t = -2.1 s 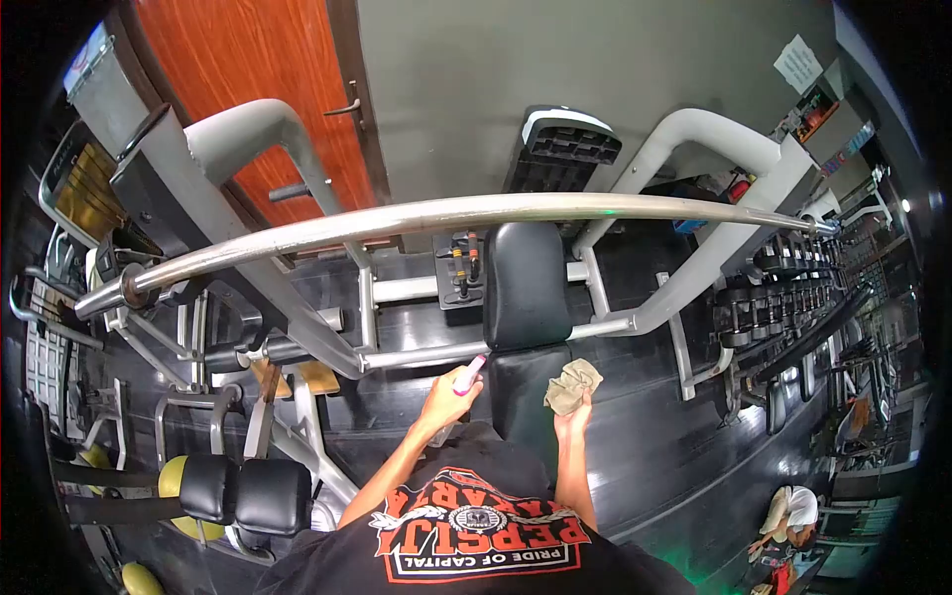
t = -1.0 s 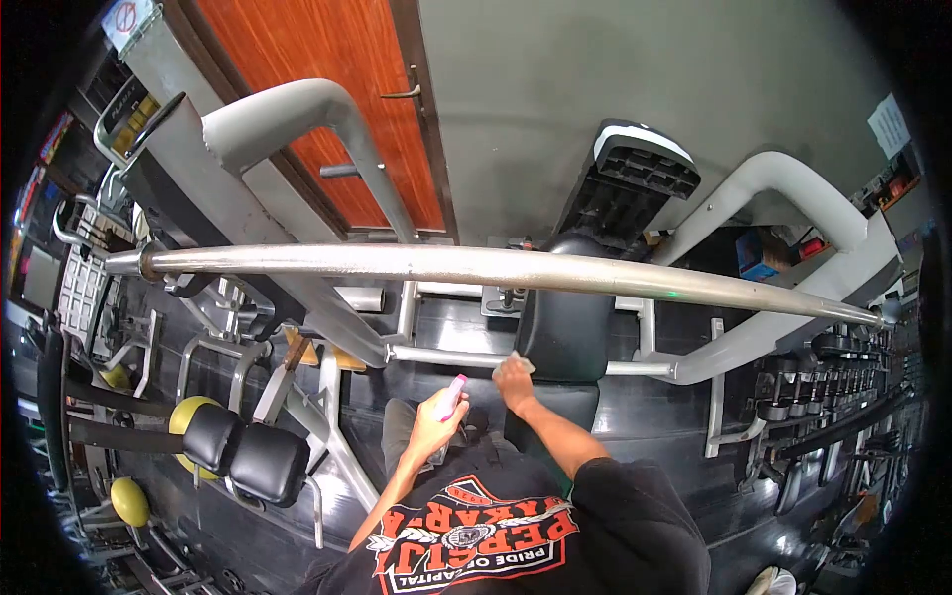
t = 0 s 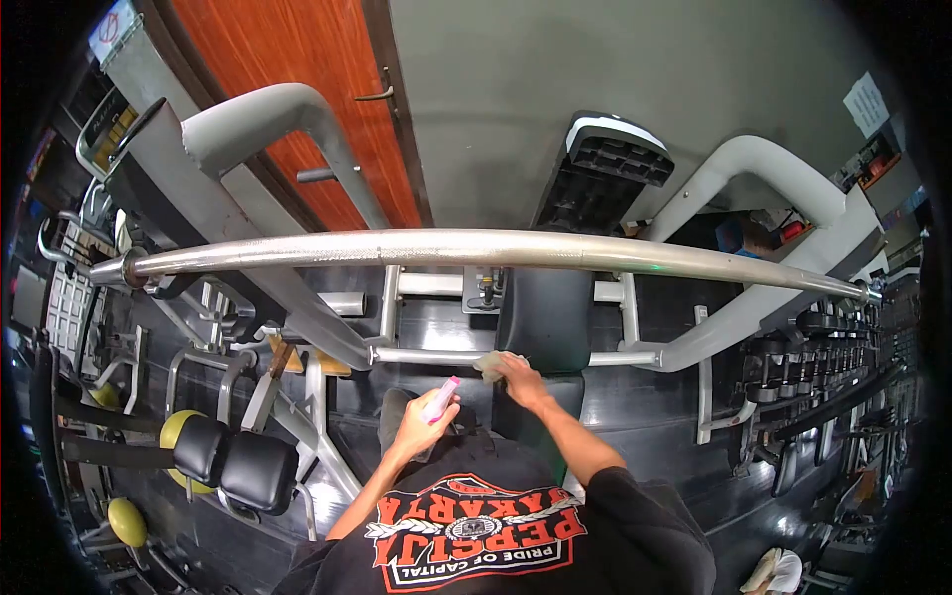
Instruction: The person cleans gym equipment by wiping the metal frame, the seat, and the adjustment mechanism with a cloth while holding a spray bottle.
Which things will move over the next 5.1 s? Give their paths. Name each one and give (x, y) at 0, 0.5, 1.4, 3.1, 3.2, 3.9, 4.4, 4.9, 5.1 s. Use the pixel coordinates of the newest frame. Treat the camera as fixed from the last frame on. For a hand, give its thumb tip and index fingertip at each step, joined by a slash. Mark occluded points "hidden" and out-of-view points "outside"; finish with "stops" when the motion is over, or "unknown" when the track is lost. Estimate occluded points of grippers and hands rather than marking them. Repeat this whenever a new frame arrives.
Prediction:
spray bottle with pink and white nozzle: (439, 402) (440, 400) (455, 399) (468, 386) (468, 386) (456, 381) (470, 376) (450, 375) (425, 380)
beige cleaning cloth: (494, 364) (532, 300) (568, 283) (609, 347) (611, 307) (587, 324) (567, 378) (473, 364) (492, 251)
left hand: (456, 408)/(455, 399) (460, 406)/(458, 395) (475, 406)/(473, 397) (488, 393)/(487, 386) (489, 391)/(487, 385) (478, 385)/(475, 375) (490, 381)/(488, 373) (470, 380)/(467, 372) (448, 382)/(444, 374)
right hand: (509, 376)/(495, 366) (546, 327)/(529, 308) (576, 310)/(567, 286) (612, 351)/(620, 342) (621, 305)/(630, 296) (595, 306)/(595, 295) (562, 377)/(571, 377) (482, 355)/(475, 352) (502, 291)/(504, 277)

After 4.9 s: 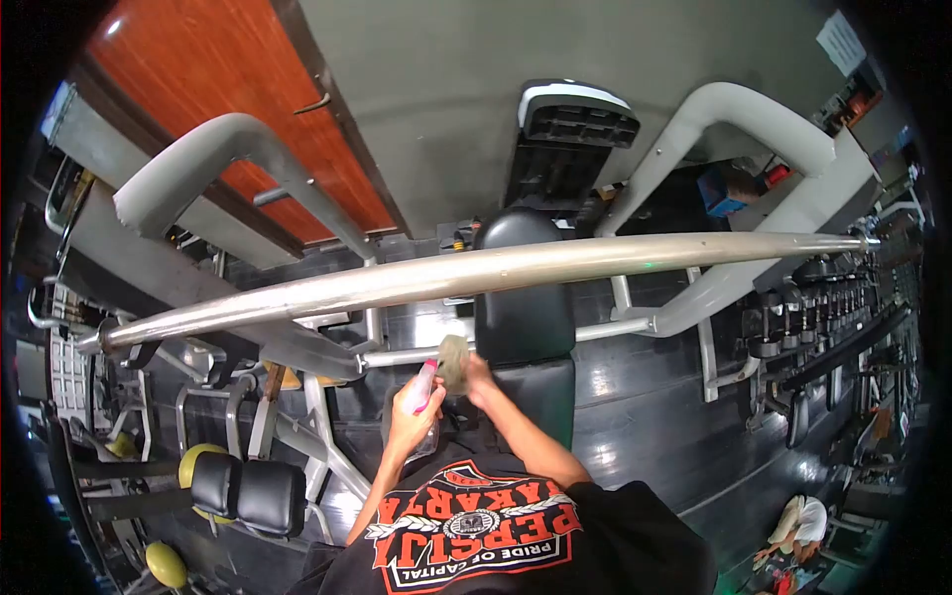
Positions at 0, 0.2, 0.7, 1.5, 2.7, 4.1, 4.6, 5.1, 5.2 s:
spray bottle with pink and white nozzle: (421, 388) (397, 397) (382, 402) (404, 399) (411, 434) (461, 529) (477, 545) (481, 514) (481, 506)
beige cleaning cloth: (454, 363) (453, 247) (484, 377) (572, 365) (605, 379) (563, 511) (564, 521) (574, 513) (584, 501)
left hand: (442, 390)/(438, 381) (420, 396)/(415, 388) (404, 400)/(402, 392) (425, 402)/(421, 392) (429, 439)/(427, 428) (470, 534)/(469, 528) (481, 551)/(480, 546) (493, 517)/(491, 513) (491, 508)/(489, 503)
right hand: (462, 353)/(454, 351) (469, 286)/(470, 271) (473, 391)/(473, 383) (571, 358)/(575, 358) (604, 388)/(605, 376) (565, 519)/(574, 507) (565, 528)/(574, 516) (575, 520)/(585, 508) (584, 509)/(593, 498)

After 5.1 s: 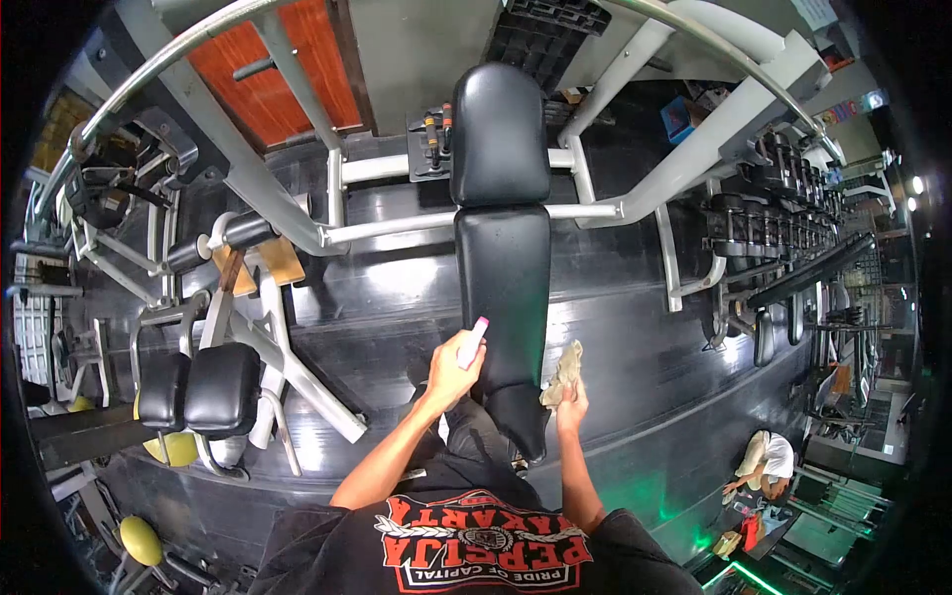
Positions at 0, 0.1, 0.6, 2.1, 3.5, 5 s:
spray bottle with pink and white nozzle: (470, 345) (469, 335) (464, 328) (460, 340) (460, 355) (439, 381)
beige cleaning cloth: (564, 376) (573, 363) (475, 216) (453, 248) (461, 260) (471, 289)
left hand: (484, 347)/(481, 343) (481, 336)/(478, 331) (477, 329)/(476, 324) (476, 341)/(478, 332) (477, 356)/(477, 347) (454, 381)/(455, 372)
right hand: (566, 383)/(574, 372) (573, 371)/(582, 360) (497, 237)/(484, 225) (457, 259)/(448, 255) (459, 277)/(452, 272) (481, 304)/(473, 297)

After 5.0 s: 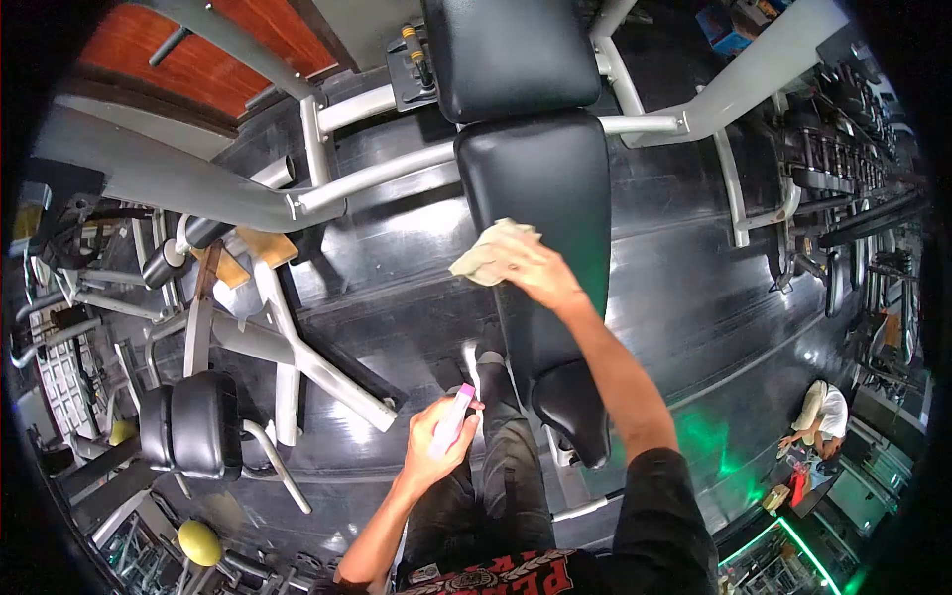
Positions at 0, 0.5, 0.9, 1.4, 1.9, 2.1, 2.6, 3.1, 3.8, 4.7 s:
spray bottle with pink and white nozzle: (451, 421) (439, 434) (447, 438) (466, 433) (467, 438) (469, 443) (476, 442) (483, 442) (472, 432) (499, 430)
beige cleaning cloth: (495, 250) (614, 219) (504, 241) (489, 258) (597, 257) (559, 247) (560, 284) (505, 303) (506, 329) (550, 320)
left hand: (476, 416)/(476, 403) (461, 433)/(461, 421) (470, 437)/(471, 426) (488, 433)/(489, 422) stops
right hand: (512, 272)/(500, 263) (607, 239)/(620, 223) (522, 262)/(502, 251) (496, 278)/(486, 272) (607, 275)/(595, 259) (559, 276)/(555, 261) (577, 298)/(562, 289) (516, 322)/(503, 317) (519, 345)/(510, 340) (562, 336)/(551, 330)

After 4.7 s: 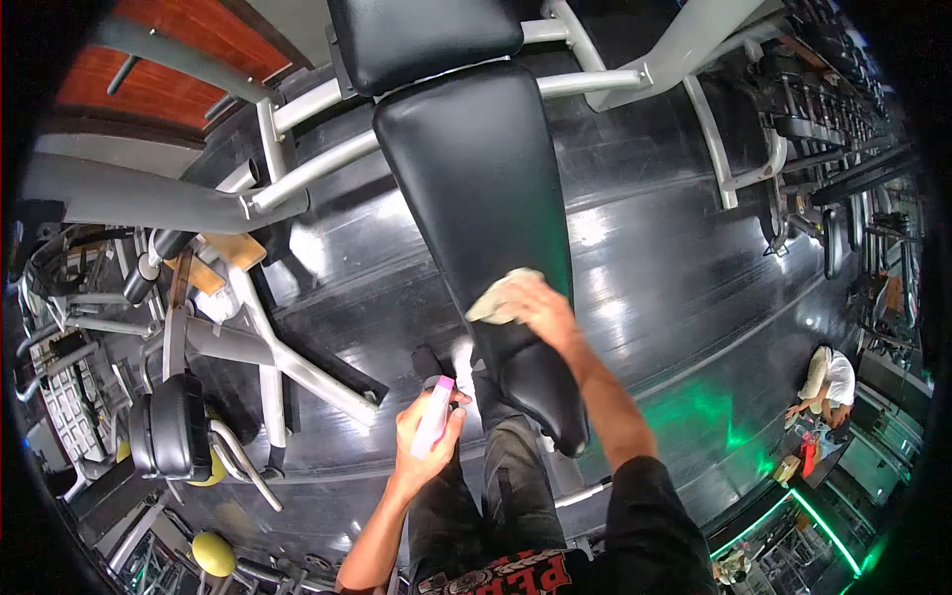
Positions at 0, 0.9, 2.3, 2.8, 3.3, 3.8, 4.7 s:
spray bottle with pink and white nozzle: (431, 418) (419, 395) (395, 448) (393, 456) (385, 452) (413, 446) (449, 455)
beige cleaning cloth: (504, 295) (529, 60) (446, 252) (406, 172) (469, 320) (546, 301) (482, 308)
left hand: (457, 412)/(455, 397) (448, 390)/(445, 379) (417, 441)/(415, 431) (416, 448)/(413, 438) (408, 444)/(405, 435) (434, 441)/(432, 433) (471, 448)/(469, 439)
right hand: (520, 311)/(506, 305) (540, 87)/(539, 67) (432, 286)/(433, 274) (400, 221)/(393, 204) (462, 343)/(462, 331) (557, 315)/(547, 306) (506, 330)/(495, 314)

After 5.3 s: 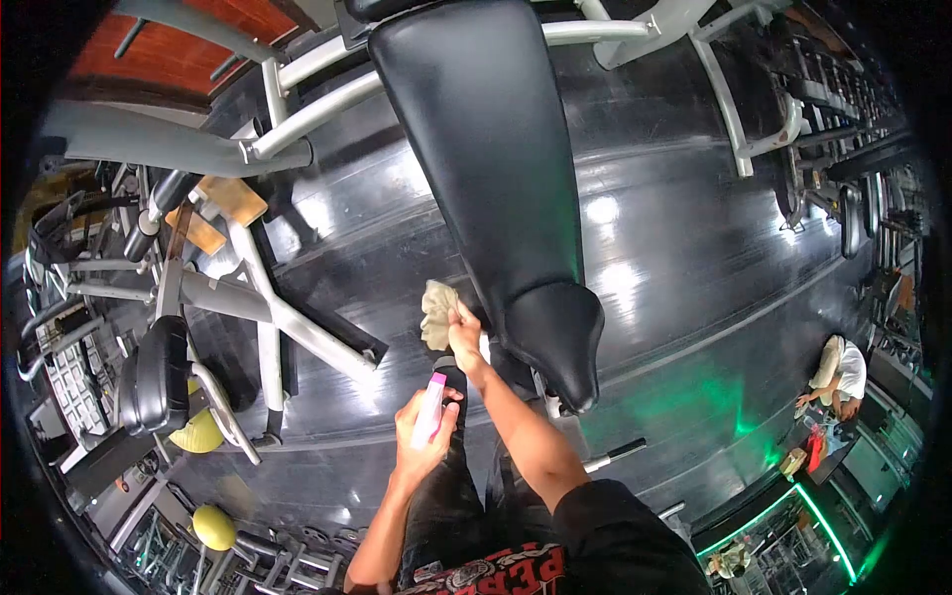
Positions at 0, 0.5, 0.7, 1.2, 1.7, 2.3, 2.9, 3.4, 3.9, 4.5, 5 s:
spray bottle with pink and white nozzle: (427, 412) (423, 415) (415, 412) (417, 408) (405, 412) (406, 424) (379, 440) (392, 441) (396, 444) (408, 457) (412, 457)
beige cleaning cloth: (439, 314) (574, 258) (505, 291) (603, 239) (440, 292) (458, 233) (501, 331) (498, 361) (472, 293) (537, 357) (506, 330)
left hand: (452, 405)/(452, 394) (445, 408)/(443, 396) (439, 406)/(437, 394) (442, 402)/(438, 387) (430, 406)/(429, 396) (425, 417)/(421, 406) (401, 438)/(398, 430) (412, 439)/(410, 431) (416, 443)/(414, 434) (424, 454)/(424, 448) (429, 454)/(427, 448)
right hand: (453, 307)/(456, 294) (552, 270)/(567, 254) (490, 299)/(503, 284) (594, 250)/(597, 243) (451, 295)/(452, 277) (439, 259)/(443, 249) (488, 354)/(491, 341) (511, 375)/(503, 369) (476, 318)/(462, 303) (533, 358)/(534, 349) (516, 353)/(511, 337)

